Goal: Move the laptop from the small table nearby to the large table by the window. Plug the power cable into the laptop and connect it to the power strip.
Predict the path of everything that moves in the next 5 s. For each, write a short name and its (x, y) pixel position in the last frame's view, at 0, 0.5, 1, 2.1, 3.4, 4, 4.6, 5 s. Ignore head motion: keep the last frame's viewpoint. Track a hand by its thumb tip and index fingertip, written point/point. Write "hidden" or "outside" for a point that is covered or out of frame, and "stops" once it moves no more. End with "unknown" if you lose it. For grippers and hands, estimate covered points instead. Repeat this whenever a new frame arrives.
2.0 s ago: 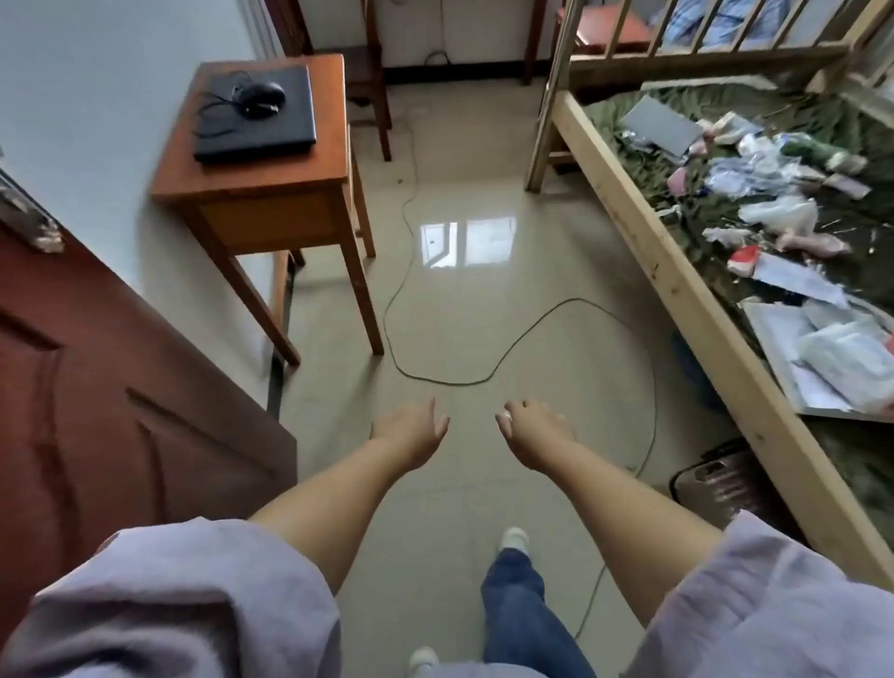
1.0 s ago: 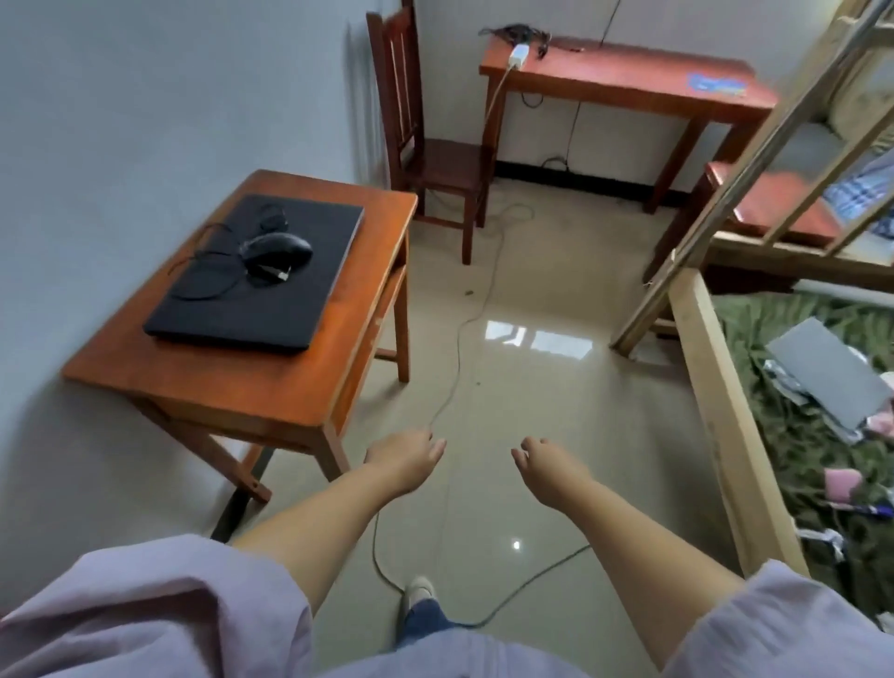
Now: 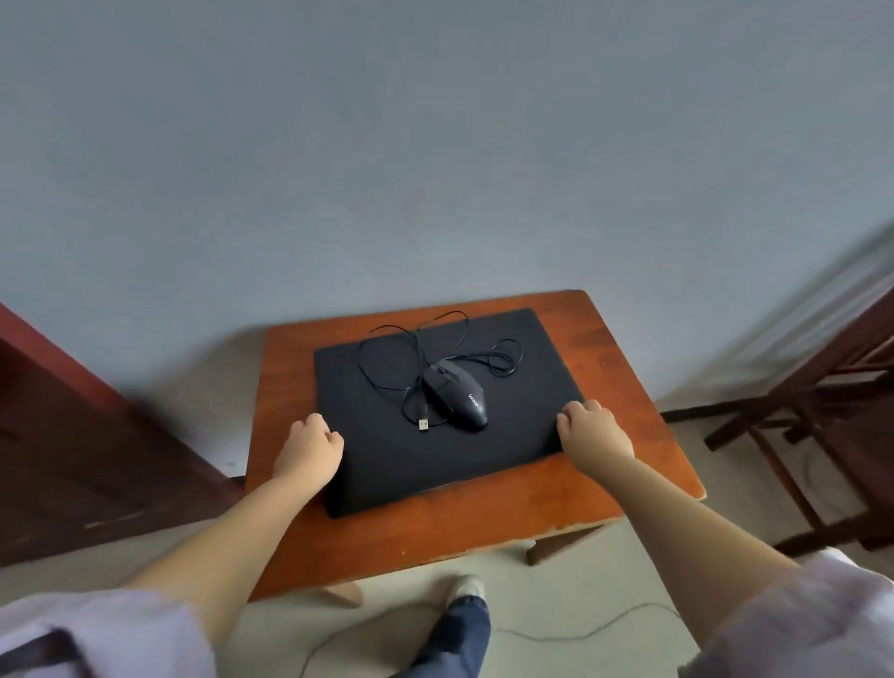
black Dell laptop: (447, 408) (451, 415) (495, 416) outside outside outside outside outside
black wired mouse: (455, 393) (455, 399) (508, 403) outside outside outside stops
mouse cable with USB plug: (423, 417) (420, 427) (465, 424) outside outside outside stops
left hand: (332, 431)/(326, 441) (331, 400)/(308, 408) (388, 363)/(364, 395) outside outside outside outside outside
right hand: (567, 414)/(566, 417) (553, 360)/(564, 365) (622, 371)/(617, 402) outside outside outside outside outside

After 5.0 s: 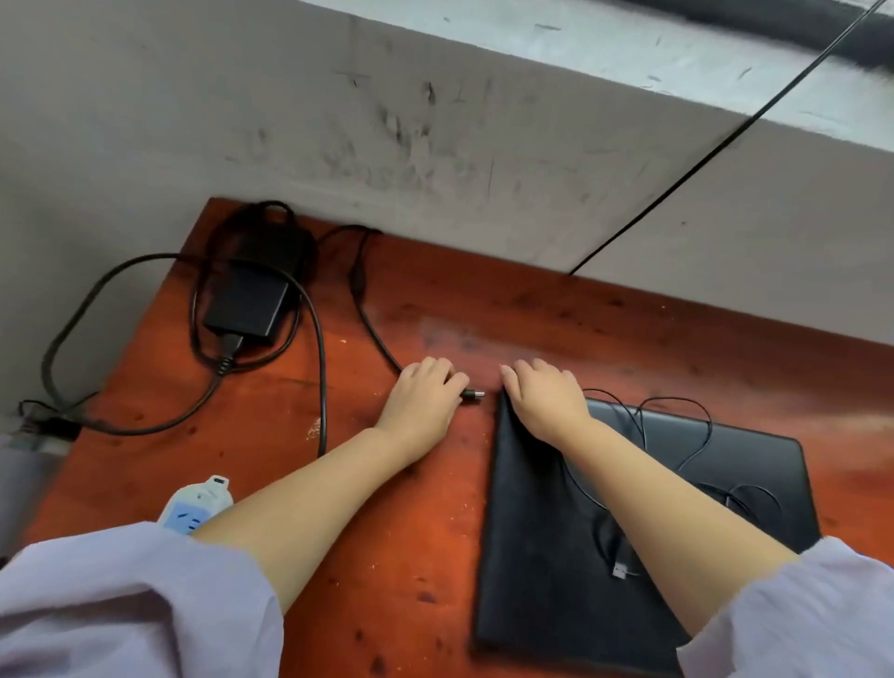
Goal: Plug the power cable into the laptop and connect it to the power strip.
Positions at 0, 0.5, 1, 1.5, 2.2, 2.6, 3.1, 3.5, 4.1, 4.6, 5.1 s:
black Dell laptop: (645, 531) (656, 540) (668, 532) (670, 531) (663, 542) (598, 455) stops
black charger cable with barrel connector: (468, 396) (502, 394) (507, 384) (515, 387) (494, 405) (491, 411) (484, 412) stops
black power cord with mains plug: (288, 509) (288, 509) (288, 509) (288, 509) (288, 509) (288, 509) (288, 509) (271, 509) (182, 509) (171, 509) (169, 507)
left hand: (460, 393)/(461, 381) (489, 391)/(495, 384) (492, 381)/(496, 375) (502, 384)/(507, 379) (491, 402)/(485, 394) (482, 413)/(482, 394) (218, 547)/(221, 518) (212, 545)/(146, 523) (213, 543)/(154, 528) stops
right hand: (505, 369)/(516, 377) (527, 366)/(529, 387) (550, 334)/(564, 376) (551, 335)/(565, 376) (518, 363)/(530, 386) (531, 387)/(532, 380) (317, 509)/(324, 495) (270, 497)/(278, 501) (194, 497)/(174, 501) (168, 498)/(158, 496) (179, 496)/(151, 502)

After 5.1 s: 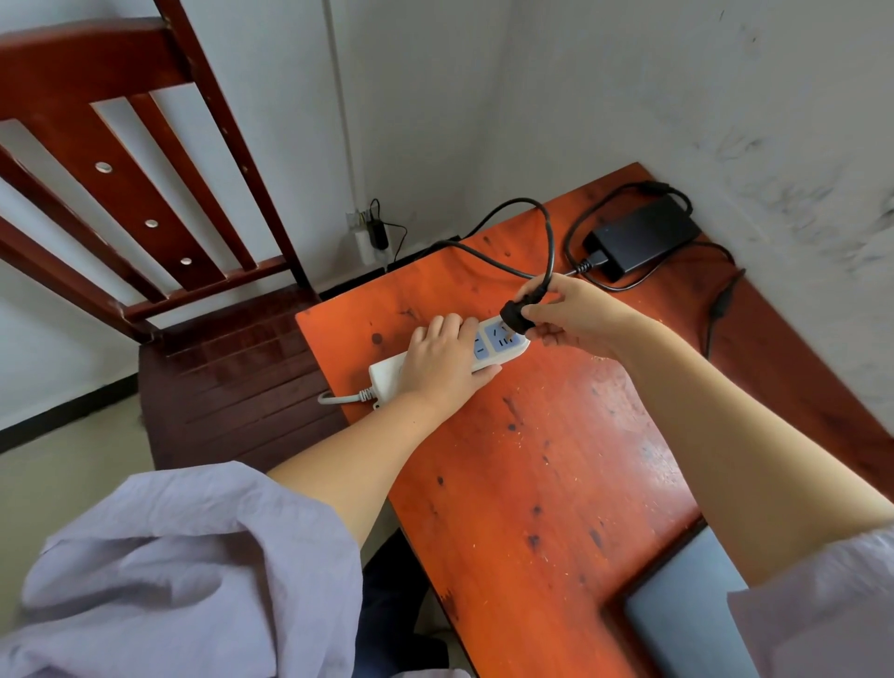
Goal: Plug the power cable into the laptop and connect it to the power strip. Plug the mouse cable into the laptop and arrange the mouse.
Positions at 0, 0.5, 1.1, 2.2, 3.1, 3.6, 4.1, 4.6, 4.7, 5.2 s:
black power cord with mains plug: (518, 315) (505, 322) (500, 328) (505, 329) (505, 329) hidden hidden hidden hidden hidden
left hand: (495, 360)/(468, 321) (495, 360)/(466, 323) (493, 359)/(467, 322) (537, 383)/(529, 360) (807, 661)/(813, 632) outside outside outside outside outside
right hand: (526, 314)/(517, 302) (502, 306)/(502, 310) (496, 325)/(506, 326) (668, 416)/(667, 390) outside outside outside outside outside outside

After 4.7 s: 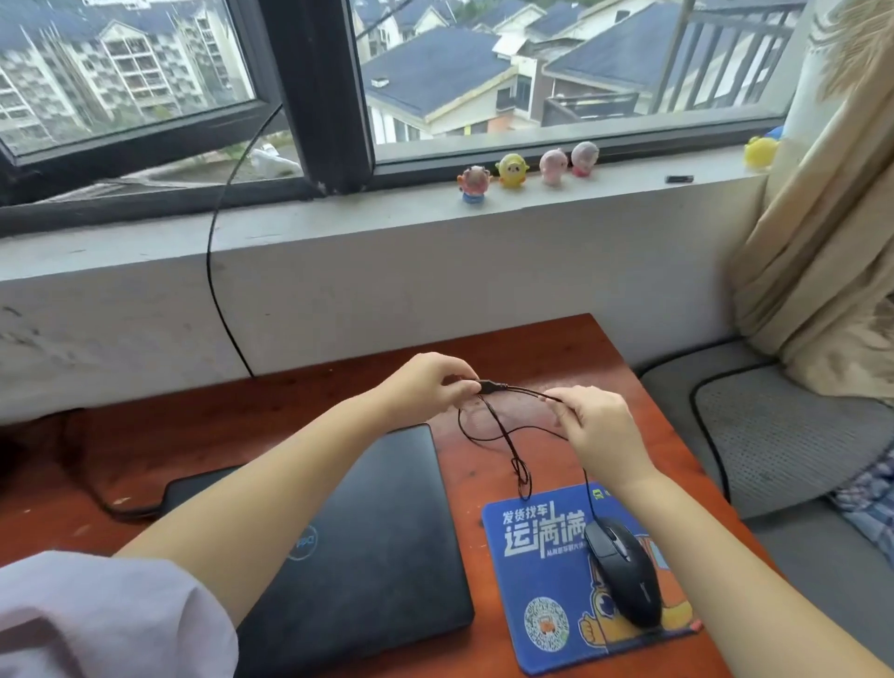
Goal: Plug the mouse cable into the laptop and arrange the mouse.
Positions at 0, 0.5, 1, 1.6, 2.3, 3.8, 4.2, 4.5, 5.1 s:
mouse cable with USB plug: (486, 386) (530, 383) (506, 408) (445, 433) (445, 434) (440, 440) (446, 457) stops
left hand: (476, 383)/(477, 388) (448, 381)/(448, 408) (435, 432)/(416, 437) (422, 402)/(407, 410) (424, 405)/(410, 412) (424, 408)/(411, 415) (427, 422)/(417, 431) (422, 415)/(410, 422) (478, 545)/(482, 530)
right hand: (552, 404)/(543, 395) (526, 391)/(513, 374) (504, 412)/(493, 404) (447, 431)/(441, 425) (444, 432)/(441, 425) (438, 443)/(436, 436) (439, 456)/(437, 448) (439, 455)/(436, 446) (542, 560)/(540, 538)

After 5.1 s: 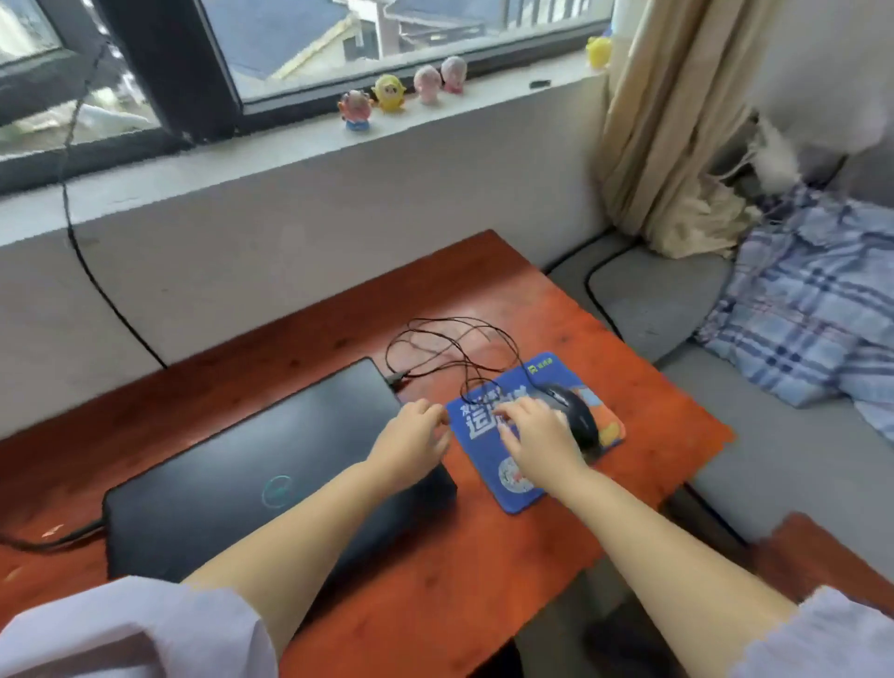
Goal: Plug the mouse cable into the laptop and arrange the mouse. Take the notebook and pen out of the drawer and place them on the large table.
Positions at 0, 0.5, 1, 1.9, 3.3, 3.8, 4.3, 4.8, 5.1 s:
left hand: (445, 430)/(444, 420) outside outside/(644, 654) outside outside outside outside outside outside
right hand: (500, 421)/(494, 408) outside outside outside outside outside outside outside outside

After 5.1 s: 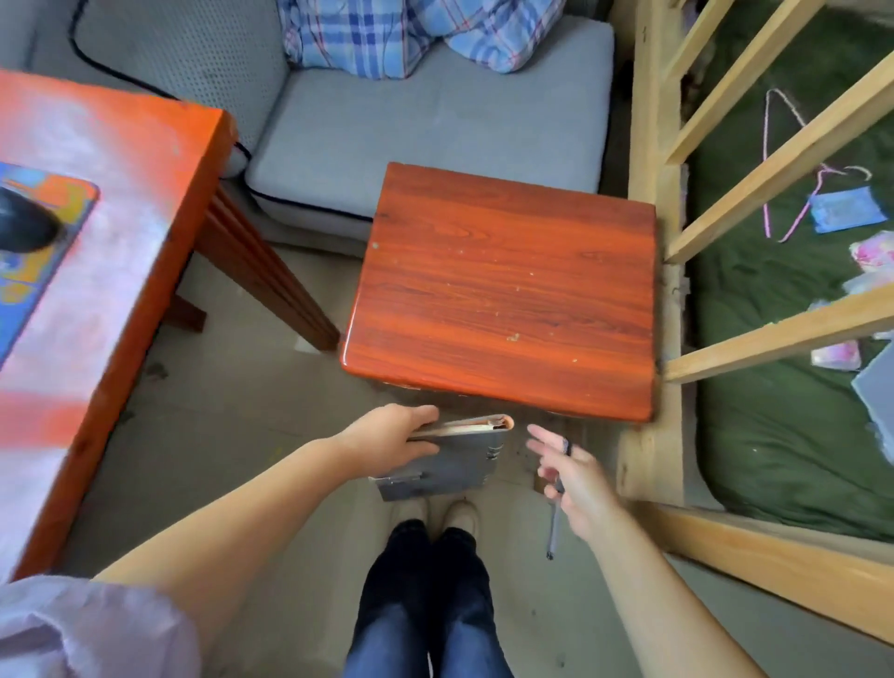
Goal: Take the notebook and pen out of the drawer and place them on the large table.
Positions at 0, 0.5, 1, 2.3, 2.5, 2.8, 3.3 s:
grey ring-bound notebook: (444, 456) (144, 611) hidden outside outside outside outside
pen with black cap: (557, 500) (245, 407) hidden outside outside outside outside
left hand: (436, 444)/(424, 432) outside unknown
right hand: (537, 454)/(525, 429) (139, 454)/(141, 471) unknown

